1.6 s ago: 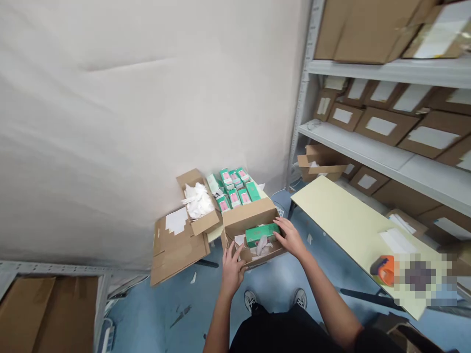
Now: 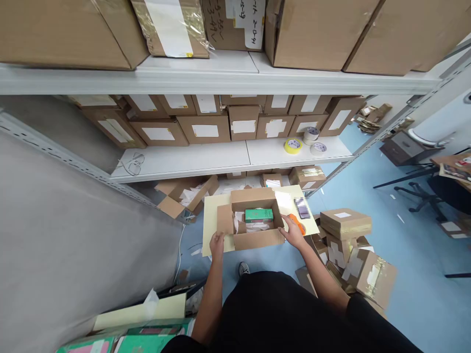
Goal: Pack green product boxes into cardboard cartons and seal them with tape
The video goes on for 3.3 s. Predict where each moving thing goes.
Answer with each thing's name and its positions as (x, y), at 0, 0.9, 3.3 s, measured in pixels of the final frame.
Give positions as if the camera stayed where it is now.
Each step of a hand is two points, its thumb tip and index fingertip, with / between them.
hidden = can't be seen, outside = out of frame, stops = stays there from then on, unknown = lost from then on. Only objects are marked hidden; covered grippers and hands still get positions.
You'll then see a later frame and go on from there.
left hand: (223, 229)/(222, 227) (242, 243)/(238, 222) (245, 209)/(235, 209)
right hand: (281, 227)/(279, 214) (290, 232)/(288, 220) (296, 224)/(295, 220)

